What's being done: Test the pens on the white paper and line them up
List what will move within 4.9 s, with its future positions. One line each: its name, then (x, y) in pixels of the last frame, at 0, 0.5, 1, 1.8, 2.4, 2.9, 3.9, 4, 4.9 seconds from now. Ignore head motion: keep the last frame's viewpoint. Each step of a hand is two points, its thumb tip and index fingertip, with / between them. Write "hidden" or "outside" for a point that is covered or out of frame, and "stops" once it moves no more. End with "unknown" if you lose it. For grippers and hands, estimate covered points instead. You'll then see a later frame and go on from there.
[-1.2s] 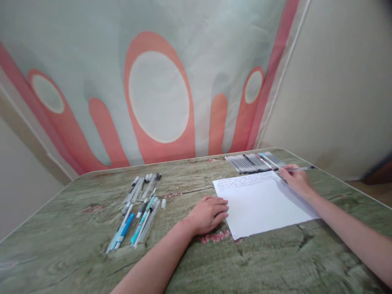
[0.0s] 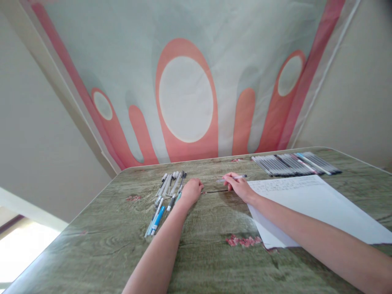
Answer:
translucent white pen cap: (190, 199) (190, 199) (190, 199) (190, 199) (190, 199) (190, 199) (190, 199) (190, 199) (214, 181)
left hand: (203, 186)/(202, 188) (218, 181)/(215, 181) (214, 179)/(212, 177) (215, 179)/(212, 178) (216, 179)/(213, 178) (216, 179)/(213, 178) (191, 193)/(190, 192) (192, 196)/(191, 194) (217, 180)/(216, 182)
right hand: (226, 177)/(224, 180) (230, 174)/(229, 173) (229, 174)/(226, 175) (228, 175)/(226, 176) (228, 176)/(226, 177) (227, 177)/(225, 177) (231, 174)/(228, 176) (231, 174)/(228, 176) (231, 172)/(229, 173)

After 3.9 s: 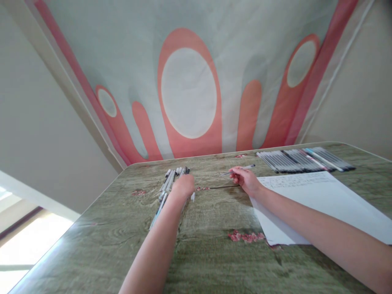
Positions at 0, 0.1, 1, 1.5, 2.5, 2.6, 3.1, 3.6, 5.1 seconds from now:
clear pen with black end: (238, 170) (238, 170) (240, 168) (237, 170) (231, 173) (229, 173) (223, 176) (218, 177) (259, 159)
translucent white pen cap: (193, 196) (193, 196) (217, 177) (216, 174) (213, 176) (213, 176) (208, 175) (204, 174) hidden
left hand: (194, 188)/(193, 187) (195, 190)/(194, 189) (220, 175)/(219, 177) (215, 173)/(214, 174) (222, 177)/(220, 177) (222, 177)/(219, 177) (221, 178)/(212, 174) (214, 172)/(208, 170) (224, 180)/(221, 174)
right hand: (234, 169)/(231, 172) (234, 169)/(231, 172) (235, 168)/(232, 168) (234, 169)/(230, 170) (236, 167)/(228, 172) (240, 164)/(231, 171) (233, 170)/(227, 180) (228, 175)/(223, 185) (267, 164)/(268, 163)

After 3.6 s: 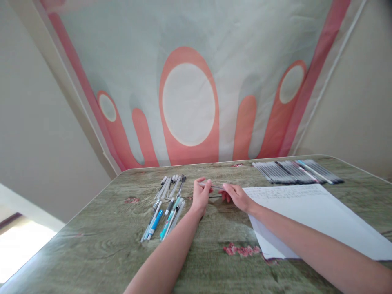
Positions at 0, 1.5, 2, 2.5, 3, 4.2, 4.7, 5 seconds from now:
clear pen with black end: (215, 187) (255, 169) (258, 173) stops
frosted clear pen barrel: (176, 218) (176, 218) (176, 218) (176, 218) (176, 218) (176, 218) (183, 210) (188, 210)
left hand: (211, 182)/(205, 179) (221, 190)/(218, 183) (213, 204)/(213, 200) (174, 208)/(177, 209) (180, 203)/(179, 202) (185, 212)/(182, 208) (185, 215)/(184, 215) (189, 215)/(189, 212)
right hand: (225, 185)/(220, 195) (262, 175)/(264, 174) (234, 187)/(236, 188) (233, 188)/(234, 188) (233, 188)/(234, 188) (235, 189)/(233, 189) (234, 189)/(233, 190) (231, 189)/(229, 188)

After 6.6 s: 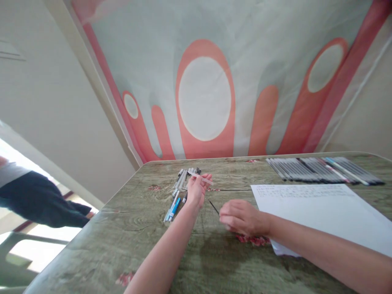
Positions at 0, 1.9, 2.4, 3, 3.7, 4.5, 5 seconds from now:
frosted clear pen barrel: (201, 177) (230, 190) (227, 184) (223, 177) (237, 174) stops
left hand: (201, 176)/(200, 177) (237, 188)/(242, 187) unknown

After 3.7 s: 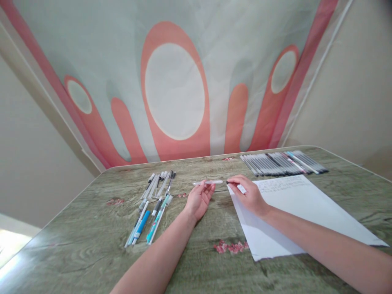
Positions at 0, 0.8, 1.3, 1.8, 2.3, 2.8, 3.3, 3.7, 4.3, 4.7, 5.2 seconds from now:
frosted clear pen barrel: (208, 183) (210, 183) (210, 183) (211, 184) (211, 184) (211, 184) (212, 184) (212, 183) (211, 183) (213, 183) (221, 188)
small black pen end plug: (228, 182) (227, 184) (228, 185) hidden hidden hidden (230, 185) (230, 185) (233, 188) (235, 191) (237, 194)
left hand: (205, 183)/(205, 182) (208, 184)/(207, 182) (208, 184)/(208, 183) (210, 184)/(209, 184) (209, 184)/(208, 183) (209, 184)/(208, 183) (209, 184)/(208, 183) (209, 184)/(208, 183) (209, 184)/(209, 182) (211, 183)/(210, 182) (218, 188)/(220, 185)
right hand: (233, 186)/(228, 183) (230, 189)/(227, 186) (231, 188)/(227, 186) (231, 186)/(233, 194) (230, 187)/(232, 193) (231, 186)/(232, 193) (230, 188)/(229, 188) (231, 188)/(229, 188) (230, 187)/(230, 191) (232, 185)/(233, 195) (228, 205)/(224, 185)

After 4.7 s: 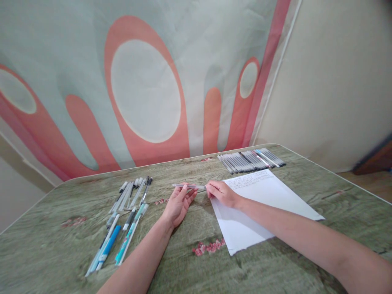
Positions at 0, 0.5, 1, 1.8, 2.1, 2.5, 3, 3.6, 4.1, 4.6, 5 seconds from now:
frosted clear pen barrel: (190, 186) (198, 190) (219, 184) (231, 181) (233, 182) (232, 182) (231, 184) (236, 180) (226, 187) (202, 192) (193, 209)
small black pen end plug: (211, 192) (214, 194) (236, 191) (242, 178) (244, 174) (243, 174) (242, 175) (247, 172) (238, 189) (215, 195) (208, 216)
left hand: (188, 187)/(187, 185) (195, 191)/(197, 188) (217, 211)/(223, 208) (219, 219)/(225, 212) (219, 218)/(225, 213) (218, 216)/(223, 209) (218, 216)/(222, 208) (218, 216)/(222, 208) (217, 219)/(219, 212) (162, 214)/(163, 209) (145, 216)/(149, 214)
right hand: (208, 186)/(210, 197) (205, 207)/(201, 188) (213, 185)/(204, 179) (221, 184)/(223, 186) (225, 185)/(227, 189) (223, 187)/(227, 190) (223, 188)/(227, 191) (226, 184)/(228, 188) (216, 188)/(214, 186) (194, 191)/(194, 192) (187, 214)/(185, 209)

